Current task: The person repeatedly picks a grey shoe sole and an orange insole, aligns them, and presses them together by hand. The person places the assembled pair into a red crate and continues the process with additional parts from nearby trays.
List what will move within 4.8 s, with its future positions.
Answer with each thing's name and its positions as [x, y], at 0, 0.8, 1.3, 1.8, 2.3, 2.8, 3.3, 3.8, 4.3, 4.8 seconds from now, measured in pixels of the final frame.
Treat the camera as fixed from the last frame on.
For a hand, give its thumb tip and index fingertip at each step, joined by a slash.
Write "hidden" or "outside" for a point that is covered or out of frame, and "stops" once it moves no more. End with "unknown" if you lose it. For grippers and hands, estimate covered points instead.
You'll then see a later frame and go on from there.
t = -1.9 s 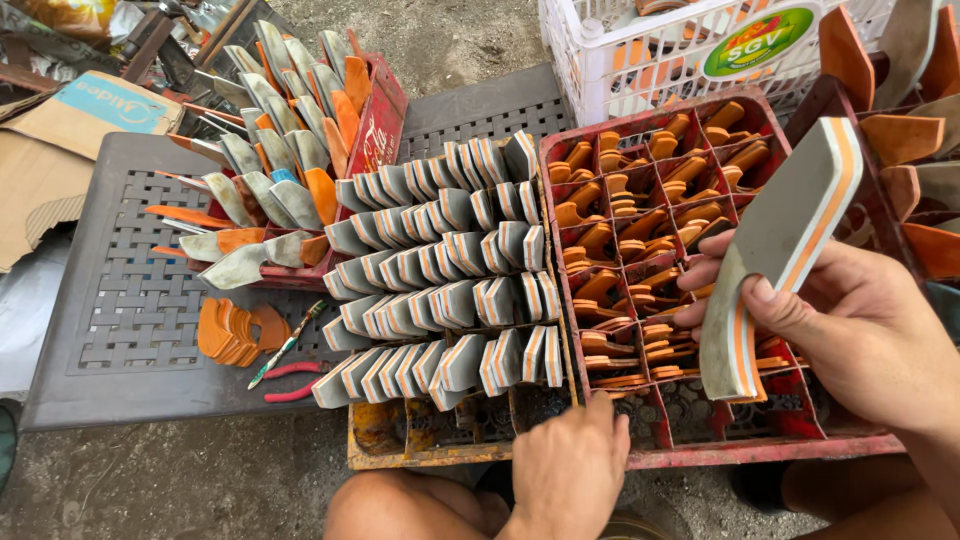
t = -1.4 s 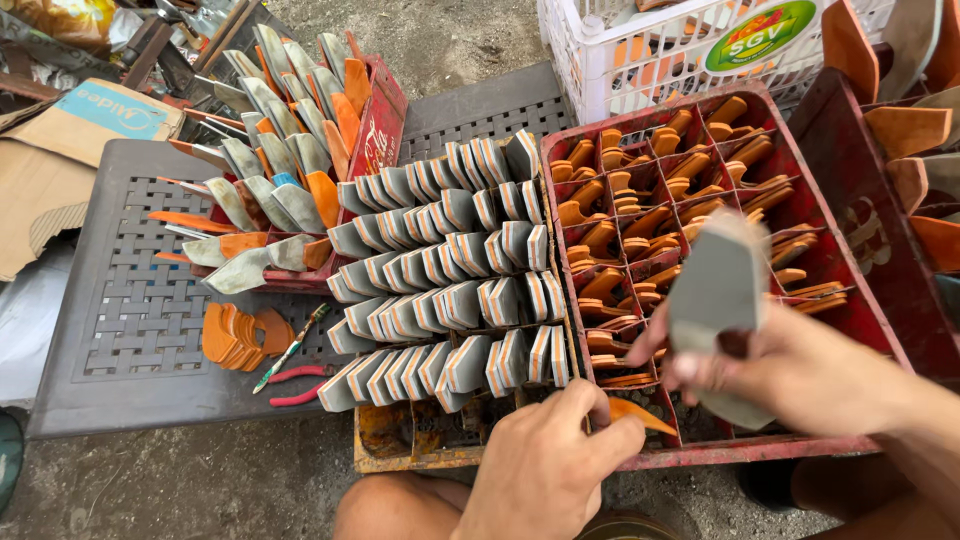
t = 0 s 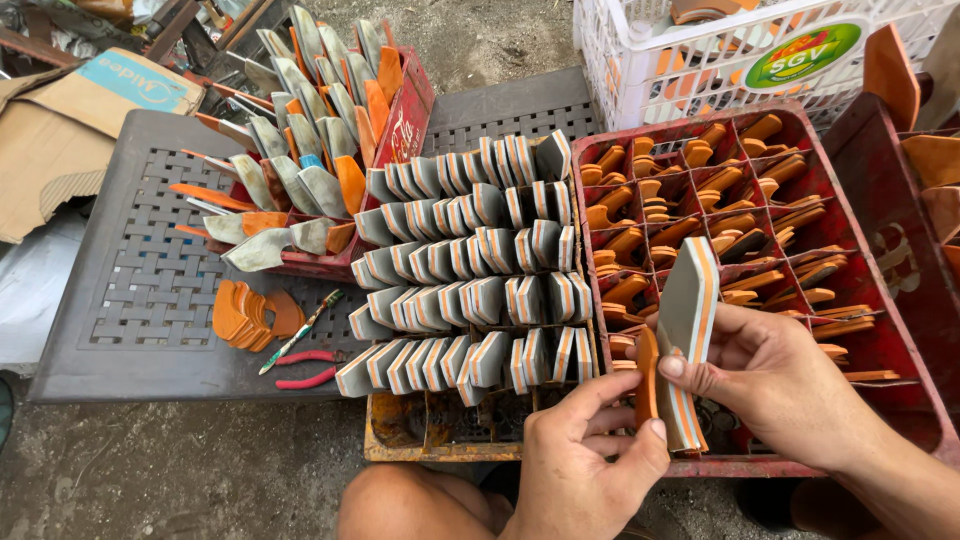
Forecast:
grey layered blade-shaped piece with orange stripe: [686, 342] [670, 339] [667, 339] [660, 349] [698, 356] [721, 352] [720, 334] [626, 340] [632, 337] [644, 342]
curved orange handle piece: [646, 378] [644, 378] [646, 376] [644, 379] [647, 387] [661, 398] [651, 397] [640, 396] [629, 395] [639, 403]
left hand: [660, 424]/[638, 375] [657, 418]/[637, 372] [654, 419]/[645, 377] [650, 417]/[651, 380] [661, 418]/[652, 389] [649, 419]/[659, 385] [672, 438]/[648, 410] [679, 449]/[658, 377] [685, 432]/[659, 369] [694, 483]/[668, 380]
right hand: [671, 362]/[656, 340] [657, 363]/[643, 335] [654, 366]/[637, 332] [646, 373]/[632, 339] [660, 379]/[642, 352] [674, 384]/[650, 339] [685, 380]/[670, 343] [673, 389]/[668, 338] [672, 388]/[662, 369] [669, 368]/[672, 355]

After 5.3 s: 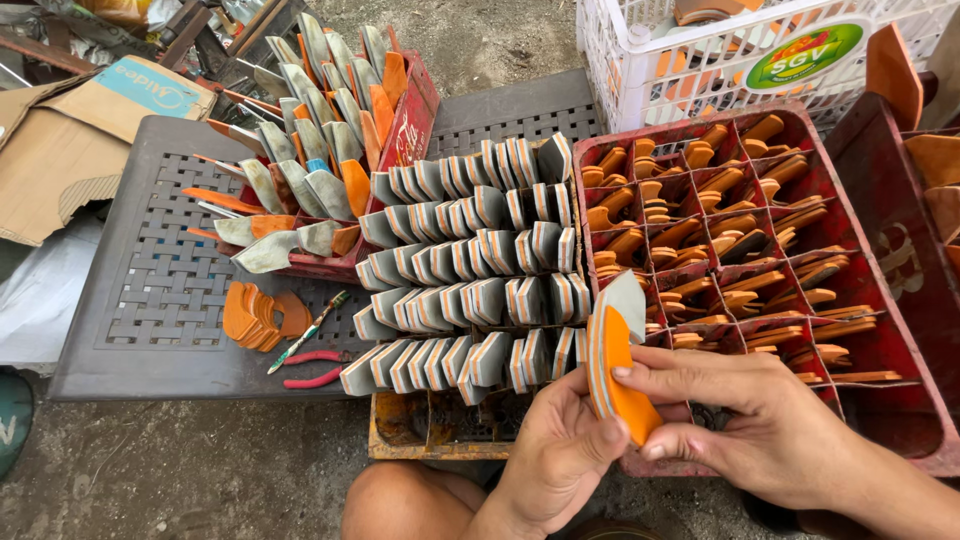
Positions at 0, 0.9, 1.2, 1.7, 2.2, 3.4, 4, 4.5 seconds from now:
grey layered blade-shaped piece with orange stripe: [615, 345] [656, 349] [676, 355] [709, 397] [686, 385] [738, 452] [695, 456] outside
curved orange handle piece: hidden hidden [639, 417] [671, 444] [647, 412] [782, 526] [731, 539] outside
left hand: [615, 425]/[643, 369] [690, 438]/[651, 383] [668, 443]/[652, 417] [652, 466]/[672, 410] [682, 435]/[692, 414] [739, 393]/[804, 470] [699, 415]/[745, 463] [656, 464]/[667, 465]
right hand: [656, 450]/[623, 373] [657, 409]/[660, 370] [691, 390]/[659, 349] [715, 400]/[664, 379] [655, 410]/[638, 369] [819, 439]/[756, 428] [746, 417]/[688, 430] outside

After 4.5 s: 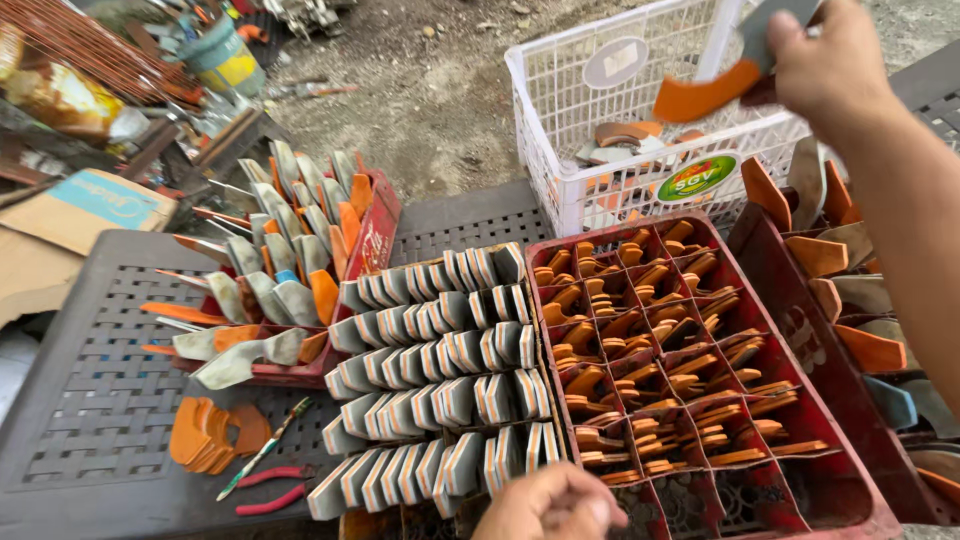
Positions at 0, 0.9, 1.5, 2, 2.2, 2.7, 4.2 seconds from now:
grey layered blade-shaped piece with orange stripe: [534, 453] [534, 453] [534, 453] [534, 444] [534, 441] [534, 430] [553, 398]
left hand: [600, 487]/[614, 492] [418, 418]/[415, 405] [516, 441]/[515, 388] [500, 421]/[514, 388] [505, 422]/[515, 390] [517, 449]/[515, 417] [567, 431]/[571, 399]
right hand: [773, 14]/[769, 16] [750, 339]/[759, 308] [557, 451]/[555, 375] [555, 439]/[539, 384] [553, 444]/[534, 385] [555, 462]/[531, 365] [773, 353]/[783, 337]

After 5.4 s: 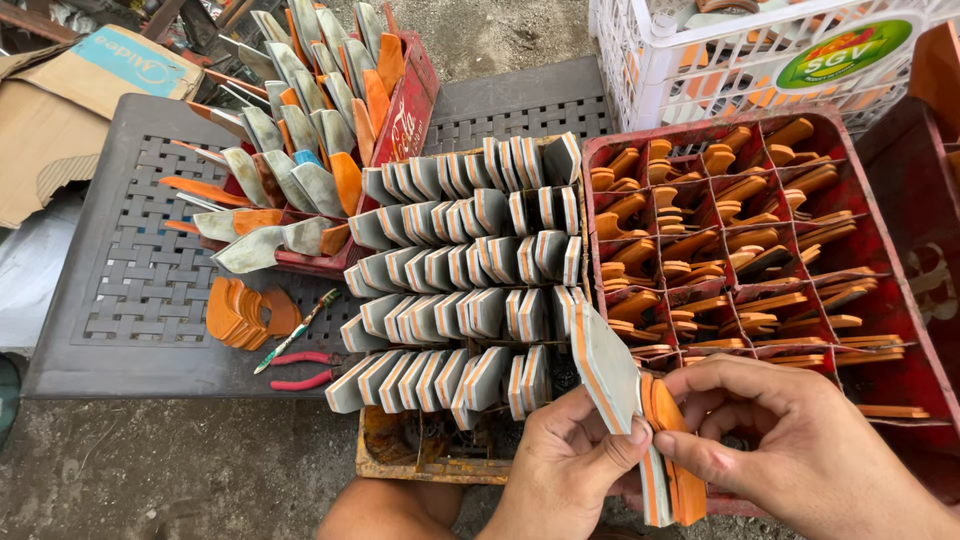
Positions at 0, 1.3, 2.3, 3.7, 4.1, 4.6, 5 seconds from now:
grey layered blade-shaped piece with orange stripe: [622, 397] [581, 366] [592, 382] [661, 354] [681, 372] [695, 350] [702, 325]
curved orange handle piece: [665, 447] [646, 424] [645, 417] [675, 435] [691, 457] [679, 442] hidden
curved orange handle piece: [682, 450] [729, 456] [736, 504] [777, 401] [778, 416] [786, 413] [793, 418]
left hand: [642, 420]/[647, 398] [621, 405]/[635, 377] [645, 441]/[624, 353] [679, 460]/[672, 428] [696, 478]/[737, 484] [720, 522]/[695, 437] [667, 427]/[647, 383]
right hand: [680, 456]/[670, 404] [644, 513]/[640, 382] [670, 493]/[662, 389] [695, 408]/[697, 399] [736, 411]/[709, 411] [713, 399]/[736, 393] [733, 434]/[707, 392]

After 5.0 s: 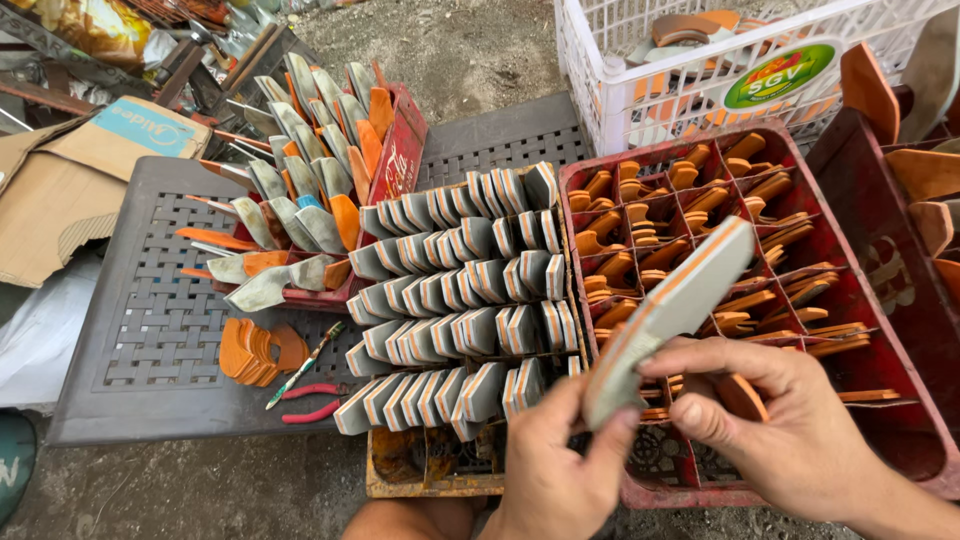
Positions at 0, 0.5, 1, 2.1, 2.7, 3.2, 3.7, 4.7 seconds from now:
grey layered blade-shaped piece with orange stripe: [660, 322] [683, 335] [581, 320] [635, 341] [630, 342] [669, 357] [668, 359] [655, 363]
curved orange handle piece: hidden hidden hidden [615, 385] [610, 394] [607, 424] [651, 412] [642, 413]
curved orange handle piece: [741, 397] [704, 380] [723, 366] [650, 416] [630, 409] [653, 419] [674, 427] [671, 439]
left hand: [632, 416]/[618, 380] [639, 423]/[650, 402] [552, 376]/[586, 353] [646, 458]/[607, 363] [659, 443]/[610, 364] [572, 419]/[635, 369] [644, 418]/[665, 414] [639, 414]/[660, 430]
right hand: [691, 417]/[667, 382] [639, 384]/[633, 372] [715, 329]/[673, 317] [662, 406]/[665, 366] [658, 407]/[656, 361] [703, 429]/[648, 350] [655, 394]/[642, 352] [643, 389]/[635, 363]

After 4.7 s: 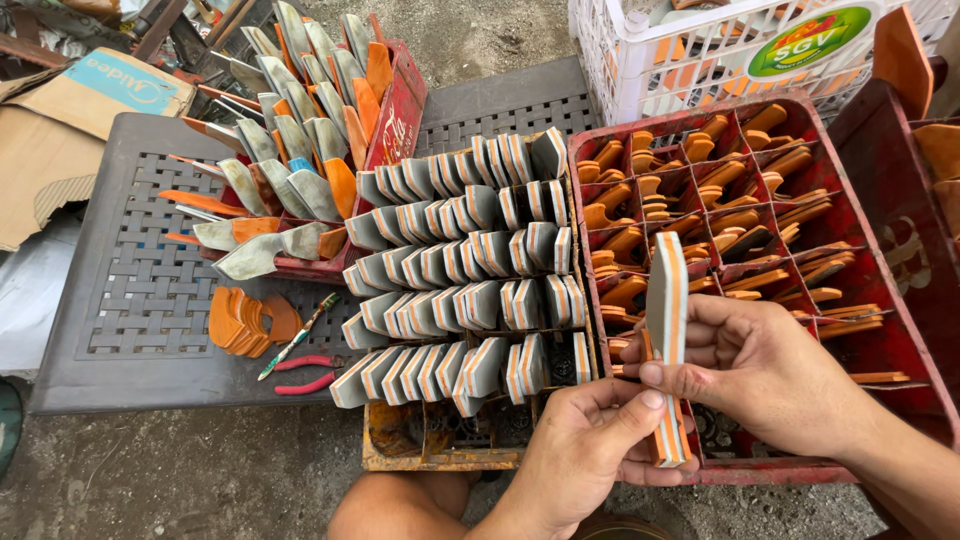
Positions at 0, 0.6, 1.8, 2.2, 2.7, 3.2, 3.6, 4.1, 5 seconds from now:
grey layered blade-shaped piece with orange stripe: [667, 342] [661, 341] [682, 342] [670, 362] [719, 366] [683, 327] [654, 339] [649, 334] [671, 322]
curved orange handle piece: [653, 393] [648, 386] [654, 418] [642, 397] [668, 429] [654, 417] [643, 407] [645, 400] [622, 392]
curved orange handle piece: [682, 420] [677, 408] [691, 403] [679, 400] [665, 396] [652, 392] [671, 406] [672, 400] [669, 394]
left hand: [650, 394]/[670, 410] [658, 409]/[677, 408] [685, 480]/[669, 416] [682, 429]/[684, 387] [679, 442]/[697, 420] [658, 404]/[643, 363] [682, 477]/[664, 361] [690, 467]/[659, 375] [674, 454]/[630, 397]
right hand: [654, 368]/[646, 342] [653, 362]/[644, 332] [699, 358]/[656, 314] [636, 388]/[620, 359] [686, 421]/[620, 369] [661, 364]/[624, 353] [691, 357]/[633, 309] [681, 362]/[645, 309] [691, 361]/[664, 339]

